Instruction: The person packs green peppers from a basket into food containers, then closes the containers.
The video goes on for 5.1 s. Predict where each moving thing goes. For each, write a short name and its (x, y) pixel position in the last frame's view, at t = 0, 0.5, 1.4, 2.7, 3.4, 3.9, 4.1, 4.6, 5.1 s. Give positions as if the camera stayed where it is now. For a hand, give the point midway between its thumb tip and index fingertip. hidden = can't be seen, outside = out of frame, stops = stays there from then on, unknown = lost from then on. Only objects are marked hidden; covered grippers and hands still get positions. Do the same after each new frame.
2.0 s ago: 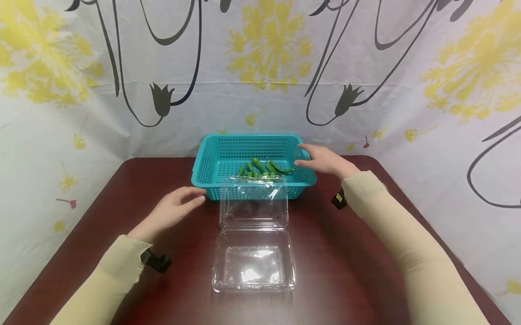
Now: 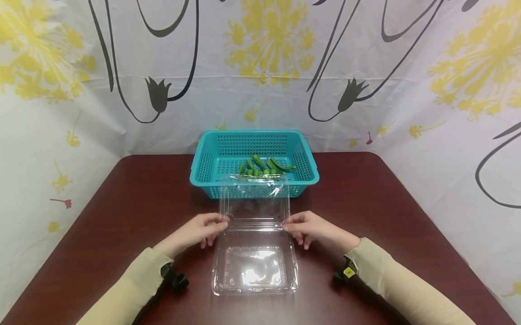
clear plastic clamshell container: (255, 237) (253, 239) (238, 228) (223, 221) stops
left hand: (233, 224) (236, 231) (222, 223) (212, 217) stops
right hand: (287, 228) (282, 231) (264, 218) (249, 207) (259, 202) (272, 183) (275, 172) (280, 158) (280, 155)

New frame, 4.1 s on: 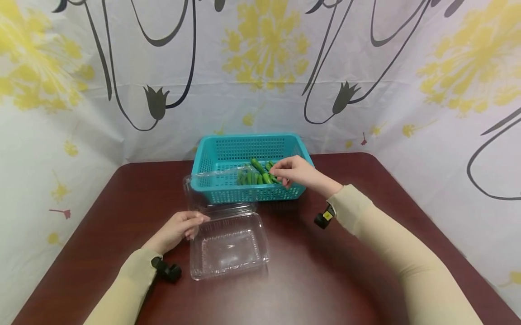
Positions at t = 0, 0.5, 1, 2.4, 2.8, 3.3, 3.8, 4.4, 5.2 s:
right hand: (275, 174) (278, 161) (278, 157) (278, 161) (276, 155) (272, 154) (271, 152) (270, 159) (269, 166)

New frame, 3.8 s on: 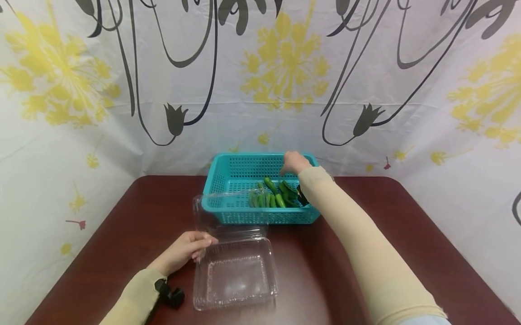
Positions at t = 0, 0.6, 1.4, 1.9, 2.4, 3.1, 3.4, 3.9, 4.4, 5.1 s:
pair of green peppers: (287, 190) (287, 190) (287, 192) (287, 192) (288, 193) (288, 194) (287, 192) (286, 182) (286, 174) (288, 168)
right hand: (286, 171) (284, 178) (284, 185) (285, 186) (285, 186) (287, 185) (286, 185) (285, 173) (285, 160) (291, 150)

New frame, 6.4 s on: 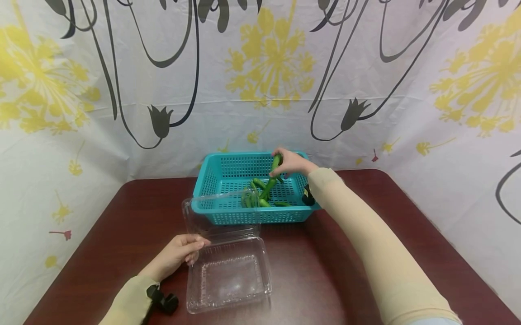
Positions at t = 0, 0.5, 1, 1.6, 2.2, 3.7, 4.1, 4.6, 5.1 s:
pair of green peppers: (275, 172) (278, 172) (282, 166) (283, 160) (287, 159) (269, 168) (256, 183) (242, 203) (222, 231)
right hand: (275, 164) (280, 165) (280, 160) (282, 148) (288, 155) (270, 171) (258, 186) (244, 206) (227, 233)

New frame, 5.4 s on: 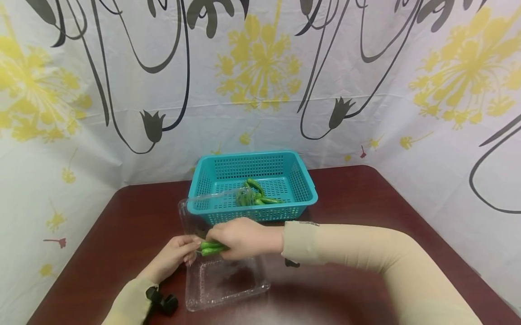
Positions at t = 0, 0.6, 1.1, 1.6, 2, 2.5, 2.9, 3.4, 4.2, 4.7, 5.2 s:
pair of green peppers: (217, 247) (220, 264) (222, 266) (223, 266) (223, 267) (229, 265) stops
right hand: (221, 248) (229, 264) (231, 265) (232, 266) (233, 268) (238, 247) (259, 219) (265, 188) (268, 192) (268, 198) (269, 202)

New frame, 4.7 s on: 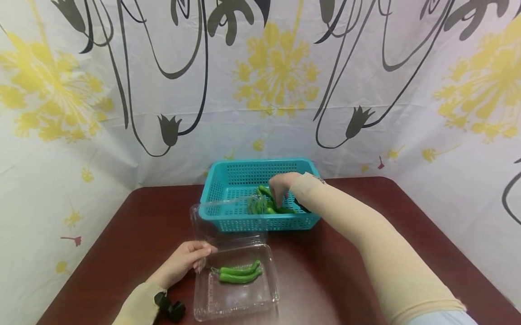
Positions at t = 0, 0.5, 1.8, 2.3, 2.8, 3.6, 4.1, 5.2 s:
single green pepper: (282, 209) (283, 209) (282, 200) (284, 195) (285, 196) (286, 184) (293, 182) (287, 180)
right hand: (281, 206) (282, 210) (288, 199) (291, 196) (292, 195) (290, 185) (296, 182) (291, 182)

